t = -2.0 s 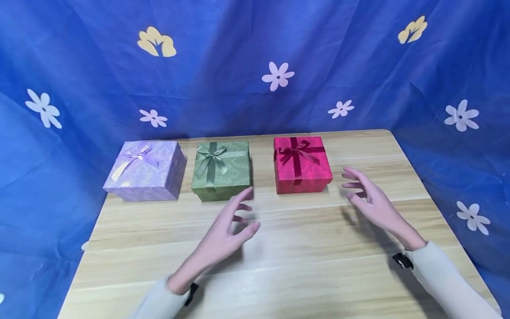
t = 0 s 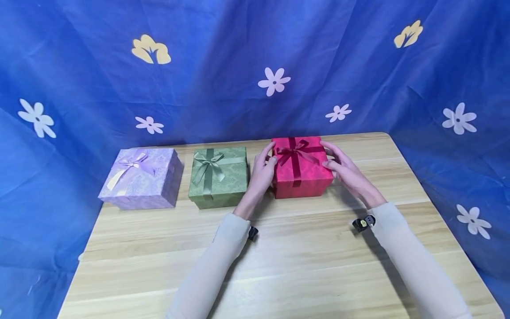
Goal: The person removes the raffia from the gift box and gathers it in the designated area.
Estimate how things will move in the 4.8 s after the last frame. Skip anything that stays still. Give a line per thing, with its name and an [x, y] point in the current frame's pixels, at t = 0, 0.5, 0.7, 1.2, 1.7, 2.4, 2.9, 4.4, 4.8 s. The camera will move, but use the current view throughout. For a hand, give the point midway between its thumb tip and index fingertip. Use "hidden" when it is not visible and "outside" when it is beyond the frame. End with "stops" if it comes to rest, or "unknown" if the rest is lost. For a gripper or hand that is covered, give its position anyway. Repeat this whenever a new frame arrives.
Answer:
red gift box lid: [302, 159] [304, 155] [307, 156] [310, 162] [321, 176] [318, 209] [314, 218] [308, 225] [308, 225]
left hand: [262, 150] [263, 148] [267, 155] [267, 163] [267, 178] [276, 203] [276, 222] [267, 199] [272, 182]
right hand: [310, 152] [318, 149] [318, 155] [324, 164] [331, 183] [336, 206] [328, 217] [325, 194] [312, 169]

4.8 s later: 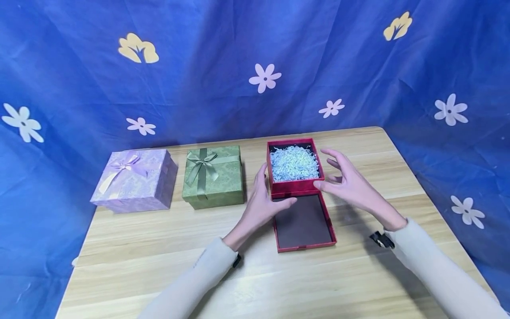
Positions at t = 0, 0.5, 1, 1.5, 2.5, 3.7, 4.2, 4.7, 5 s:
light blue raffia bunch: [294, 165] [294, 165] [281, 161] [280, 164] [285, 162] [315, 135] [340, 123] [355, 123] [354, 130]
left hand: [266, 180] [266, 171] [268, 167] stops
right hand: [305, 165] [279, 156] [267, 163] [261, 167] [267, 160] [302, 121] [332, 107] [351, 110] [351, 118]

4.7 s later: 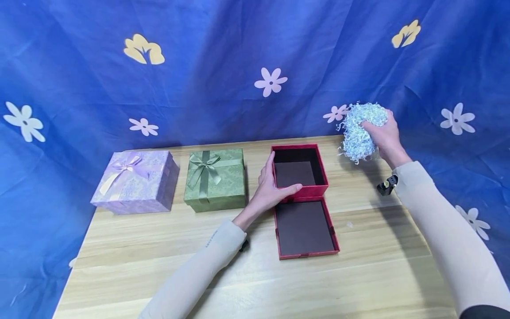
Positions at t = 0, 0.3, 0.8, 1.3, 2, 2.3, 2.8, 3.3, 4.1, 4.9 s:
light blue raffia bunch: [362, 130] [360, 136] [355, 138] stops
left hand: [273, 168] [273, 168] [273, 168] [273, 168] [267, 165] [264, 164] [253, 161] [230, 160] [177, 163] [172, 167]
right hand: [356, 115] [356, 123] [356, 130] [354, 130] [356, 130] [357, 132] [333, 139] [308, 146] [274, 156] [231, 171]

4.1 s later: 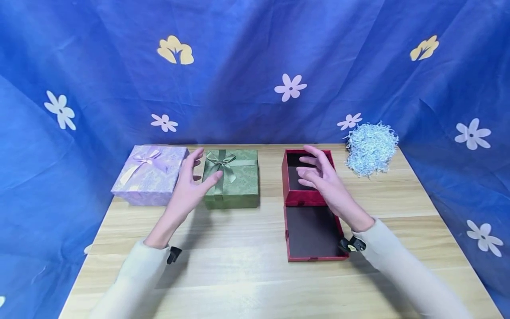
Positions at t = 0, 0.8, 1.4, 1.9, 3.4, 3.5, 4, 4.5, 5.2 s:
green gift box lid: [231, 172] [230, 172] [230, 172] [230, 171] [228, 168] [227, 169] [224, 179] [222, 202] [227, 229]
left hand: [198, 159] [191, 163] [190, 164] [189, 162] [185, 171] [183, 172] [177, 186] [175, 198] [179, 225]
right hand: [290, 158] [247, 170] [242, 169] [242, 168] [245, 167] [245, 169] [246, 182] [251, 194] [243, 219]

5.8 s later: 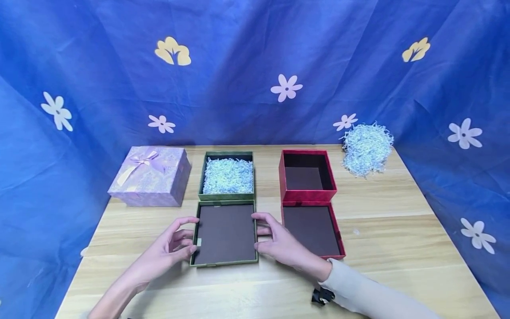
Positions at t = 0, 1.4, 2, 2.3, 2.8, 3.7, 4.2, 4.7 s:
light blue raffia bunch: [229, 176] [229, 176] [229, 176] [229, 176] [220, 174] [214, 174] stops
left hand: [184, 234] [180, 215] [184, 195] [188, 190] [194, 184] [196, 179] stops
right hand: [238, 232] [241, 200] [232, 170] [222, 162] [208, 165] [202, 175] stops

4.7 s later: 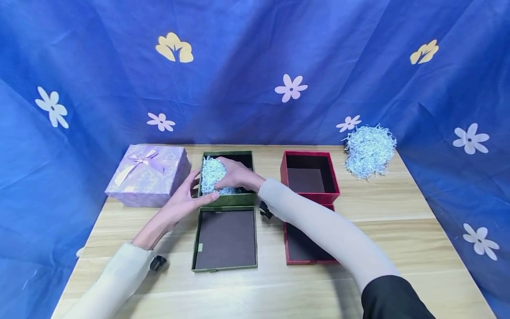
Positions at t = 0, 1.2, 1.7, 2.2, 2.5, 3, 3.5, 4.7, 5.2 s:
light blue raffia bunch: [214, 175] [227, 155] [250, 148] [282, 147] [308, 148] [337, 153] [373, 154] [387, 178] [383, 176]
right hand: [200, 174] [214, 139] [239, 131] [275, 129] [305, 132] [338, 138] [368, 140] [391, 171] [387, 168]

